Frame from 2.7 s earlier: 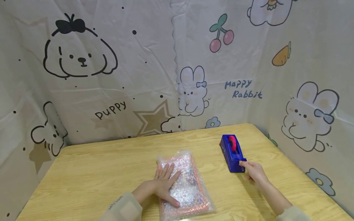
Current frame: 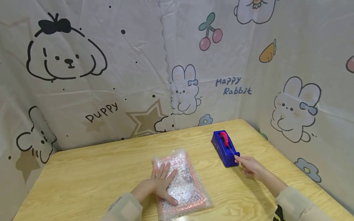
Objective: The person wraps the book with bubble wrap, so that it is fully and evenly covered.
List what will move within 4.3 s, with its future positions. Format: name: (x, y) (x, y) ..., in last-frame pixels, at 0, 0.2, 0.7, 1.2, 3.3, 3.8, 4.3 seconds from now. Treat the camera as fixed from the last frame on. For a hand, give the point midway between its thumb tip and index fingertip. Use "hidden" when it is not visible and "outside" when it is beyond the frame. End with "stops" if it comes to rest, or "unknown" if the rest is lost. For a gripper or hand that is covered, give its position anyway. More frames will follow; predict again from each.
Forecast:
strip of clear tape: (236, 158) (235, 157) (236, 157) hidden hidden (186, 180) (188, 179)

